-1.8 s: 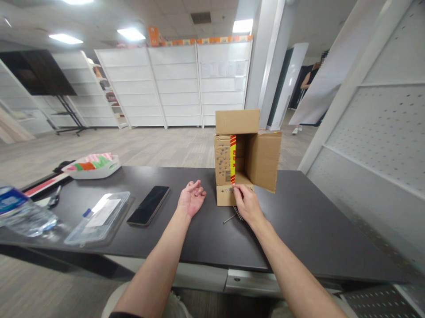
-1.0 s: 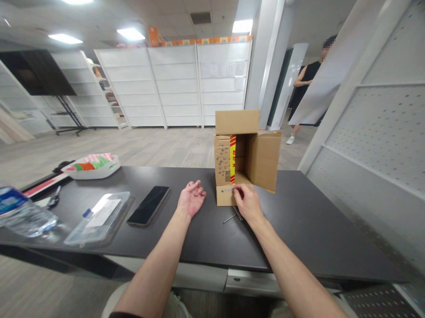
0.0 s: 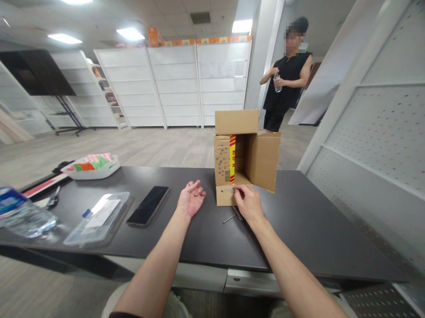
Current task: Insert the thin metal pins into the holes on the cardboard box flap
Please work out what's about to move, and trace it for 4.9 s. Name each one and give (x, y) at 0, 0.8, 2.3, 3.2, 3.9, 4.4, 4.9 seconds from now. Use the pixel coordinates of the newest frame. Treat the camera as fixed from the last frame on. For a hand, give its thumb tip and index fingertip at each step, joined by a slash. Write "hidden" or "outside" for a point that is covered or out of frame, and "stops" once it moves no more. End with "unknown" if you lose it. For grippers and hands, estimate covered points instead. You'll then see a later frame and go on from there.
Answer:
thin metal pin: (229, 219) (229, 219) (229, 219) hidden hidden hidden (221, 217)
right hand: (237, 191)/(233, 189) (237, 191)/(234, 191) (237, 192)/(233, 190) (230, 215)/(223, 213) (228, 215)/(224, 217) stops

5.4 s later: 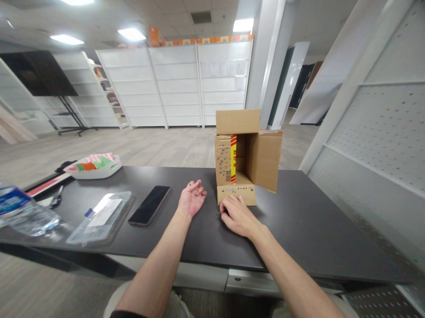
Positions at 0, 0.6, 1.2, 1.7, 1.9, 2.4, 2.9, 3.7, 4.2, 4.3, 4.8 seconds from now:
thin metal pin: (220, 213) (217, 209) (234, 188) (239, 187) (239, 186) (238, 187) (237, 186) stops
right hand: (226, 212)/(224, 214) (223, 209)/(220, 211) (236, 191)/(232, 189) (243, 186)/(242, 183) (243, 186)/(242, 183) (241, 187)/(240, 185) (241, 187)/(238, 185) (239, 188)/(233, 185) stops

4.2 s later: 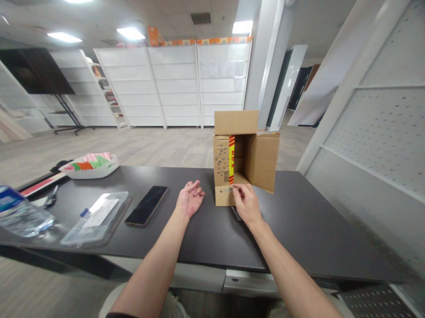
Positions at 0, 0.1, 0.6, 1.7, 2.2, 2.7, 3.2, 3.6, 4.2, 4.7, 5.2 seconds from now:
right hand: (236, 189)/(232, 187) (236, 189)/(232, 188) (237, 189)/(232, 186) (239, 190)/(233, 184) (238, 190)/(233, 187) (239, 192)/(233, 189) (235, 200)/(230, 199) (234, 208)/(230, 208) (231, 211)/(229, 210) stops

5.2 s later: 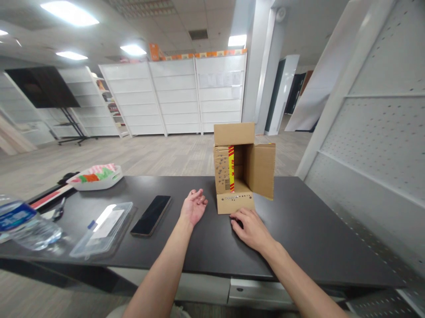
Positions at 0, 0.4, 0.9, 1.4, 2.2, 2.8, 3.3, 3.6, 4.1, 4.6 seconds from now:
thin metal pin: hidden hidden (238, 227) (238, 227) (233, 219) (234, 211) (238, 208) (240, 206) (242, 202) (240, 197)
right hand: (233, 220)/(229, 219) (235, 224)/(229, 219) (235, 230)/(228, 222) (234, 229)/(228, 222) (233, 216)/(230, 218) (236, 212)/(232, 214) (244, 205)/(241, 206) (244, 204)/(244, 202) (244, 203)/(245, 200) (241, 200)/(242, 198)

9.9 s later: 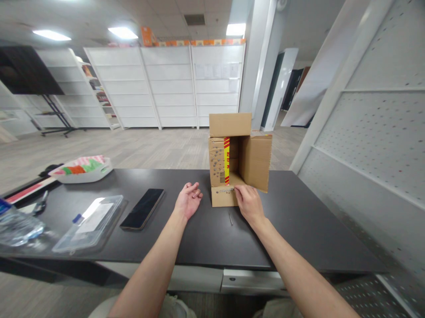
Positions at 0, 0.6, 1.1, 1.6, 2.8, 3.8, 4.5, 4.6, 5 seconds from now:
thin metal pin: (230, 219) (230, 219) (230, 219) hidden (226, 218) (224, 215) (231, 195) (235, 193) (239, 189)
right hand: (237, 190)/(234, 190) (235, 192)/(232, 190) (237, 195)/(232, 190) (231, 214)/(219, 209) (232, 213)/(227, 216) (231, 212)/(228, 213) (234, 198)/(233, 198) (236, 196)/(235, 195) (242, 192)/(240, 190)

